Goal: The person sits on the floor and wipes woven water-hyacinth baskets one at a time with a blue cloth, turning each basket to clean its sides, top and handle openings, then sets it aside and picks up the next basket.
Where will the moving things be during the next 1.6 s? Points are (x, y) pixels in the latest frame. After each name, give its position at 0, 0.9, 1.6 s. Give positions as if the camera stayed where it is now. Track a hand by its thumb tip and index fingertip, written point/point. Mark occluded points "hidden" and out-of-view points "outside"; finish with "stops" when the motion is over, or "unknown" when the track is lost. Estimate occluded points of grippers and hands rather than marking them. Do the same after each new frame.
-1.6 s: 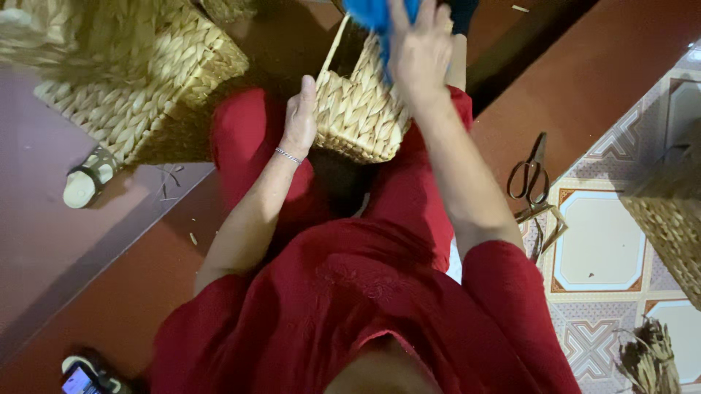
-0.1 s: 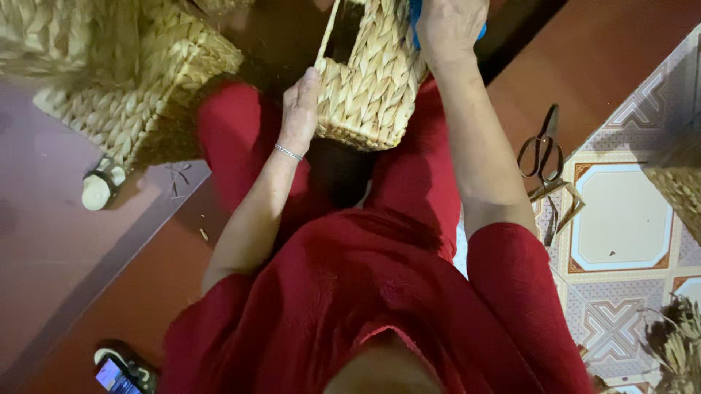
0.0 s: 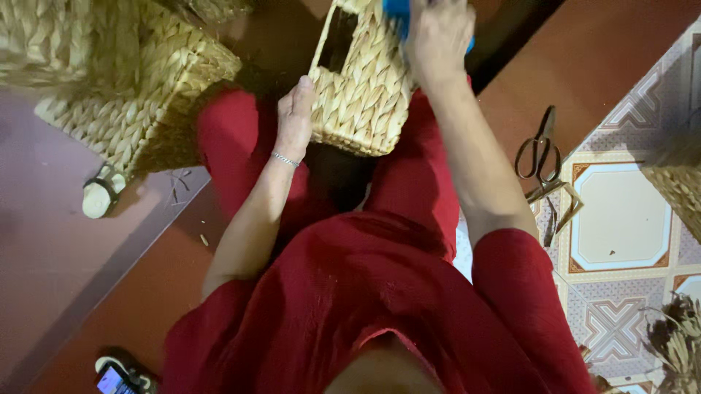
blue cloth: hidden (428, 16) (441, 44)
left hand: (305, 79)/(323, 89) (312, 112)/(329, 109) (311, 49)/(324, 68)

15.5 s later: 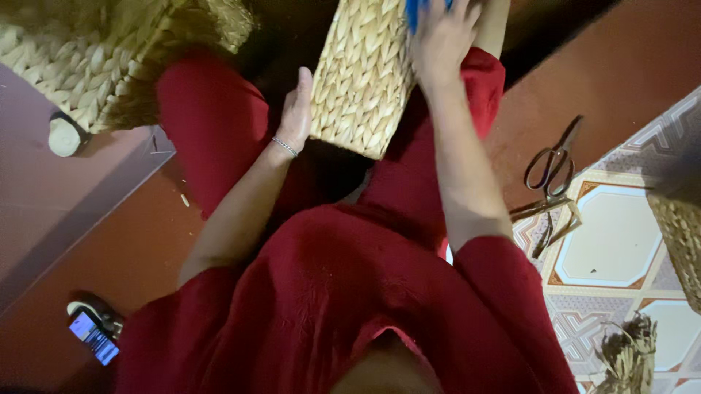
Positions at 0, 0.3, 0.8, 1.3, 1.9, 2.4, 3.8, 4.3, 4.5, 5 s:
woven basket with handle openings: (364, 71) (364, 59) (352, 67) (356, 50) (412, 18) (409, 35) (399, 51) (411, 30) (401, 54) (416, 23)
blue cloth: hidden (368, 100) (414, 24) (410, 73) (438, 91) (516, 53) outside (371, 99) (416, 5) (388, 48)
left hand: (303, 69)/(331, 76) (295, 67)/(327, 75) (305, 68)/(321, 79) outside outside (337, 46)/(351, 58) (336, 52)/(357, 64) (329, 55)/(342, 72) (333, 57)/(349, 73) (336, 46)/(346, 65)

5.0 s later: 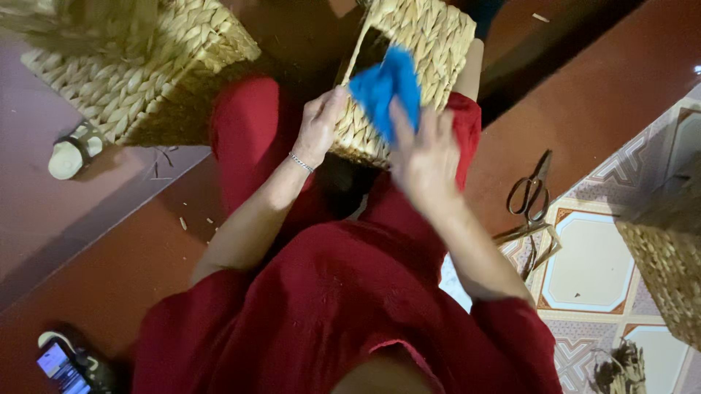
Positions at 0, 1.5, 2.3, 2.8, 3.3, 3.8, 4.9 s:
woven basket with handle openings: (407, 77) (394, 90) (393, 96) (402, 93) (384, 108) stops
blue cloth: (388, 93) (437, 18) (436, 33) (374, 143) (443, 94) (446, 81) (420, 62)
left hand: (339, 92)/(347, 108) (344, 94)/(355, 103) (343, 103)/(356, 107) (335, 100)/(349, 114) stops
right hand: (409, 136)/(402, 95) (433, 39)/outside (438, 45)/(432, 2) (401, 175)/(382, 147) (452, 111)/(480, 73) (438, 91)/(464, 58) (447, 87)/(439, 56)

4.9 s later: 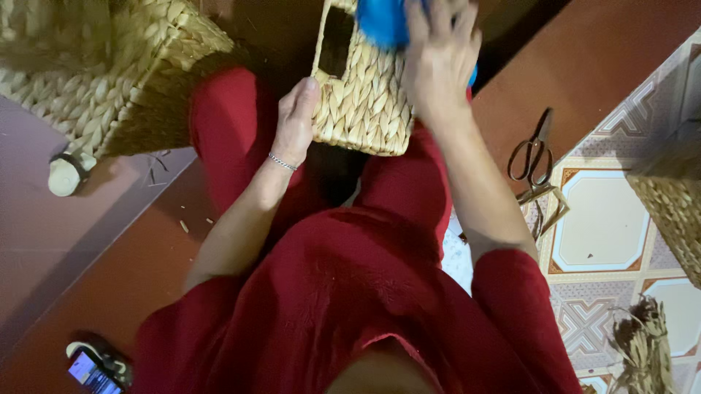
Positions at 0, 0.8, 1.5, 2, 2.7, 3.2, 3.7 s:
woven basket with handle openings: (367, 77) (369, 78) (388, 59) (370, 74) (371, 75) (381, 63) (366, 76)
blue cloth: (396, 22) (378, 5) (346, 109) (394, 9) (423, 25) (373, 123) hidden
left hand: (311, 80)/(329, 87) (308, 80)/(336, 82) (309, 79)/(337, 75) (314, 74)/(338, 80) (313, 77)/(337, 85) stops
right hand: (429, 46)/(416, 11) (405, 32)/outside (355, 144)/(335, 117) outside (429, 4)/outside (389, 152)/(371, 127) unknown

